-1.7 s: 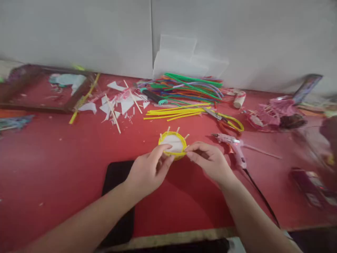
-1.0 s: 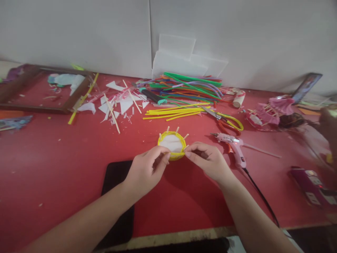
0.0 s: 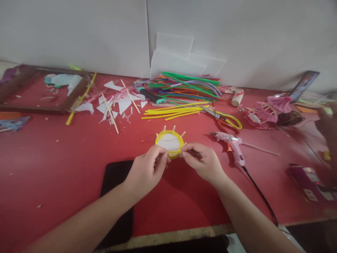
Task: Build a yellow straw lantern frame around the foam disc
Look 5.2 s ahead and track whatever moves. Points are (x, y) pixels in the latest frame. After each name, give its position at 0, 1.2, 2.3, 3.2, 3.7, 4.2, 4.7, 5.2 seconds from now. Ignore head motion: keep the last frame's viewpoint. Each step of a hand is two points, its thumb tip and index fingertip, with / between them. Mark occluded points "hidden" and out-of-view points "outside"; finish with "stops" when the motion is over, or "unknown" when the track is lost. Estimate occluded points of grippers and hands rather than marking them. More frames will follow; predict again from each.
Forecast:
foam disc with yellow straw rim and sticks: (170, 143) (163, 140) (163, 140) (148, 131) (138, 127) stops
short bent yellow straw piece: (175, 153) (176, 154) (177, 159) (181, 164) (181, 164) (182, 163) (174, 149) (173, 147)
yellow straw: (182, 115) (182, 115) (182, 115) (182, 115) (175, 119) (182, 134) (182, 142) (171, 153)
left hand: (165, 156)/(166, 159) (163, 161)/(163, 170) (169, 160)/(166, 155) (144, 141)/(144, 139) (161, 151)/(159, 150) (176, 163)/(178, 163) (174, 146)/(165, 145) (172, 145)/(164, 139)
right hand: (183, 154)/(181, 155) (185, 157)/(184, 164) (185, 160)/(186, 163) (194, 143)/(189, 144) (178, 118)/(177, 123) (175, 123)/(175, 121) (187, 145)/(185, 145) (181, 156)/(178, 159)

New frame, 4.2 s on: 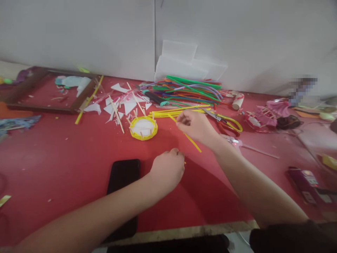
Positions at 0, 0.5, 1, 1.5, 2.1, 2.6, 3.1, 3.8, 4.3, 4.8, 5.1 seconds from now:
short bent yellow straw piece: (185, 163) (178, 149) (177, 148) (176, 147) (177, 147) (177, 147) (177, 148) (175, 149) (174, 147) (173, 148) (176, 154)
yellow straw: (186, 135) (186, 142) (177, 152) (182, 149) (182, 150) (189, 171) (190, 174) (184, 171) (183, 171) (181, 176) (179, 183)
red and yellow scissors: (222, 121) (222, 121) (222, 121) (222, 121) (222, 121) (222, 121) (222, 121) (222, 121) (221, 120) (223, 141) (224, 170)
left hand: (179, 164)/(180, 164) (178, 146)/(168, 145) (176, 145)/(168, 139) (179, 149)/(172, 139) (180, 151)/(172, 138) (181, 150)/(171, 138) (182, 154)/(172, 138) (179, 149)/(166, 140) (178, 147)/(164, 139) (178, 147)/(166, 142) (180, 155)/(164, 150)
right hand: (179, 125)/(179, 123) (190, 146)/(188, 146) (184, 156)/(181, 159) (188, 153)/(181, 154) (186, 154)/(183, 156) (181, 158)/(182, 159) (180, 160)/(182, 161) (194, 146)/(191, 146) (225, 116)/(224, 119) (223, 152)/(235, 150) (226, 182)/(241, 178)

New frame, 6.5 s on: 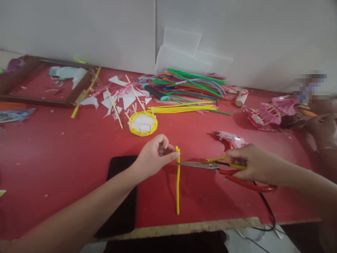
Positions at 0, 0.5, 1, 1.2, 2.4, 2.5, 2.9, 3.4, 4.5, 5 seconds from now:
short bent yellow straw piece: (178, 153) (177, 151) (174, 144) (173, 141) (177, 130) stops
yellow straw: (179, 181) (168, 218) (168, 218) (168, 218) (168, 218) (179, 187) (166, 165) (172, 157) (178, 155) (174, 155)
red and yellow scissors: (219, 167) (215, 165) (218, 155) (215, 147) (210, 144) (210, 144) (216, 154) (213, 180) (214, 180) (208, 174)
short straight yellow straw piece: hidden (177, 155) (172, 147) (173, 147) (175, 146) stops
left hand: (179, 155)/(163, 149) (177, 152)/(163, 149) (166, 146)/(172, 140) (168, 152)/(167, 152) (177, 180)/(169, 173) (172, 201)/(170, 192) (172, 154)/(168, 161) (173, 152)/(169, 158) (177, 160)/(171, 166) (168, 165)/(162, 173)
right hand: (231, 172)/(241, 166) (225, 170)/(234, 166) (223, 163)/(238, 163) (219, 156)/(232, 157) (207, 152)/(220, 158) (208, 152)/(219, 157) (209, 162)/(221, 168) (207, 200)/(216, 210) (211, 189)/(220, 208) (203, 184)/(226, 204)

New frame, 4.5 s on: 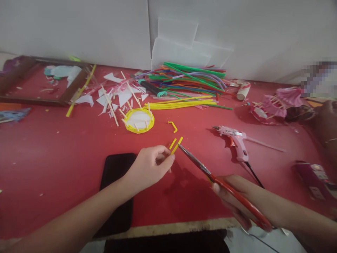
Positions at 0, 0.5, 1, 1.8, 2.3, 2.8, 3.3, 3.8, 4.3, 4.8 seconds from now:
red and yellow scissors: (212, 177) (206, 173) (209, 177) (207, 171) (206, 170) (209, 176) (209, 176) (208, 166) (205, 160) (206, 163)
left hand: (174, 157)/(169, 163) (165, 163)/(159, 170) (165, 162)/(160, 168) (166, 161)/(160, 168) (165, 162)/(161, 168) (166, 159)/(161, 164) (167, 159)/(163, 162) (168, 162)/(162, 169) (168, 158)/(162, 165) (168, 158)/(163, 163)
right hand: (210, 187)/(220, 206) (201, 182)/(226, 202) (203, 184)/(224, 203) (201, 184)/(226, 192) (198, 182)/(225, 186) (203, 188)/(227, 192) (206, 192)/(228, 194) (203, 176)/(228, 182) (199, 170)/(225, 178) (202, 175)/(227, 178)

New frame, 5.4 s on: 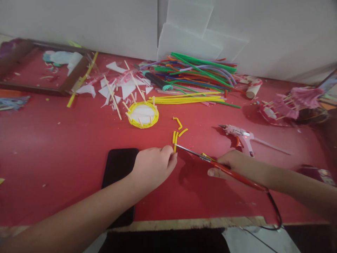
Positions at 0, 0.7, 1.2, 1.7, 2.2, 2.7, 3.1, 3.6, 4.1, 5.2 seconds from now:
short bent yellow straw piece: (179, 122) (179, 122) (179, 122) (182, 124) (186, 127) (183, 132) (183, 134) (180, 128) (140, 100) (127, 90)
yellow straw: (176, 143) (169, 136) (118, 89) (118, 89) (118, 89) (118, 89) (118, 89) (118, 89) hidden hidden
red and yellow scissors: (210, 160) (221, 153) (225, 152) (225, 149) (225, 150) (214, 158) (212, 158) (208, 151) (175, 118) (173, 124)
left hand: (171, 154)/(165, 161) (160, 142)/(156, 145) (103, 72)/(105, 69) (180, 123)/(183, 125) (181, 128)/(183, 129) (184, 131)/(176, 125) (185, 135)/(177, 128) (182, 127)/(174, 123) (148, 103)/(142, 107) (131, 92)/(132, 89)
right hand: (204, 175)/(230, 175) (211, 163)/(234, 169) (214, 157)/(228, 170) (216, 152)/(222, 163) (217, 152)/(221, 162) (207, 165)/(219, 169) (205, 165)/(217, 166) (199, 159)/(212, 162) (166, 125)/(184, 131) (161, 134)/(186, 141)

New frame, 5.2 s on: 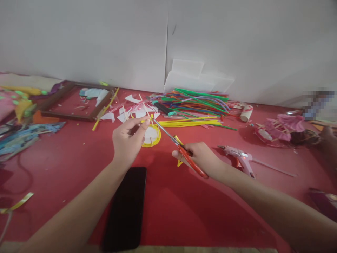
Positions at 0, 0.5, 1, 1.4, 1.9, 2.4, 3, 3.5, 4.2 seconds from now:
short bent yellow straw piece: (145, 121) (146, 122) (143, 123) (169, 144) (184, 155) (188, 156) stops
red and yellow scissors: (179, 145) (179, 144) (178, 142) (204, 137) (220, 145) (224, 145) (228, 147) (228, 163) (228, 184)
long yellow straw: hidden hidden hidden hidden hidden (193, 121) (200, 120) (177, 165) (167, 190)
left hand: (148, 121)/(148, 119) (147, 122)/(148, 120) (146, 123)/(144, 122) (167, 144)/(172, 143) (179, 158)/(183, 147) (182, 129)/(185, 127) (190, 116)/(190, 119) (177, 167)/(179, 166) (168, 192)/(174, 186)
right hand: (169, 154)/(190, 161) (169, 152)/(191, 156) (166, 150)/(186, 155) (194, 139)/(210, 156) (215, 147)/(219, 166) (218, 148)/(216, 165) (224, 150)/(219, 166) unknown

